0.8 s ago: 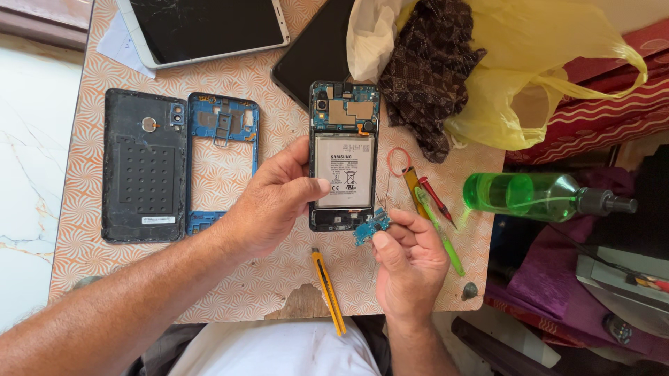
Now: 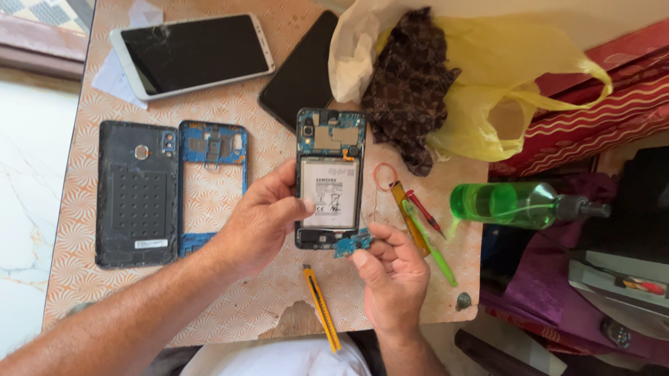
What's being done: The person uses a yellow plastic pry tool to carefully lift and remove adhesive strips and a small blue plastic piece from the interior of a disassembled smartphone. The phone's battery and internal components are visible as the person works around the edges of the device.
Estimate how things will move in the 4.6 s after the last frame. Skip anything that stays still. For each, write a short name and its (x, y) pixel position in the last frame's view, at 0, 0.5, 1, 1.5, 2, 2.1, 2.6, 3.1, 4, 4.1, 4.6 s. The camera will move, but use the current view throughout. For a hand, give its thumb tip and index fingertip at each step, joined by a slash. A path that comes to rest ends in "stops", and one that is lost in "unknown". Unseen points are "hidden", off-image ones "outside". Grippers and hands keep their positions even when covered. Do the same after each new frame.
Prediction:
opened Samsung smartphone with exposed battery: (329, 179) (332, 187) (335, 194) (333, 197) (333, 188) (332, 185) (328, 182) (324, 182) (326, 207) (324, 210) (323, 219)
small blue circuit board: (352, 243) (349, 249) (345, 254) (345, 258) (346, 251) (347, 249) (343, 246) (337, 247) (314, 271) (312, 274) (308, 281)
yellow utility knife: (322, 309) (322, 309) (322, 309) (322, 309) (322, 309) (322, 309) (322, 309) (322, 309) (434, 254) (461, 232) (428, 234)
left hand: (311, 208)/(333, 169) (313, 212)/(335, 176) (312, 216)/(336, 180) (311, 218)/(337, 182) (312, 217)/(336, 178) (313, 216)/(335, 176) (322, 220)/(332, 175) (324, 206)/(327, 168) (328, 210)/(334, 194) (329, 215)/(334, 198) (326, 203)/(334, 209)
right hand: (362, 258)/(373, 228) (355, 264)/(372, 230) (348, 269)/(366, 239) (346, 272)/(365, 242) (348, 265)/(366, 236) (348, 264)/(367, 235) (346, 261)/(364, 233) (332, 306)/(346, 286) (436, 264)/(432, 238) (449, 255)/(443, 217) (419, 235)/(424, 216)

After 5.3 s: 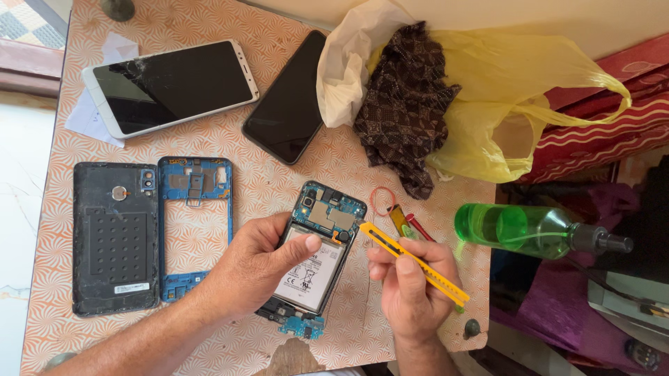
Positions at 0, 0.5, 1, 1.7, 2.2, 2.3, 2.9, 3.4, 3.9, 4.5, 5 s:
opened Samsung smartphone with exposed battery: (314, 257) (311, 254) (313, 251) (314, 253) (313, 246) (313, 242) (311, 253) (310, 246) (309, 230) (312, 237) (313, 236)
small blue circuit board: (303, 327) (303, 324) (305, 320) (301, 326) (307, 319) (308, 316) (299, 329) (304, 321) (319, 297) (316, 302) (321, 303)
yellow utility knife: (414, 263) (403, 242) (399, 266) (424, 266) (366, 275) (363, 269) (347, 261) stops
left hand: (315, 241)/(323, 245) (314, 235)/(322, 239) (314, 233)/(320, 238) (318, 243)/(325, 234) (317, 241)/(323, 221) (317, 240)/(322, 218) (316, 249)/(327, 226) (312, 244)/(321, 217) (307, 241)/(313, 209) (309, 245)/(317, 213) (310, 245)/(318, 215)
right hand: (409, 262)/(409, 244) (410, 243)/(399, 231) (390, 266)/(394, 248) (432, 272)/(421, 252) (349, 276)/(354, 281) (345, 272)/(354, 276) (374, 254)/(382, 238) (359, 292)/(370, 264) (340, 287)/(344, 263) (339, 275)/(341, 278) (349, 283)/(351, 288)

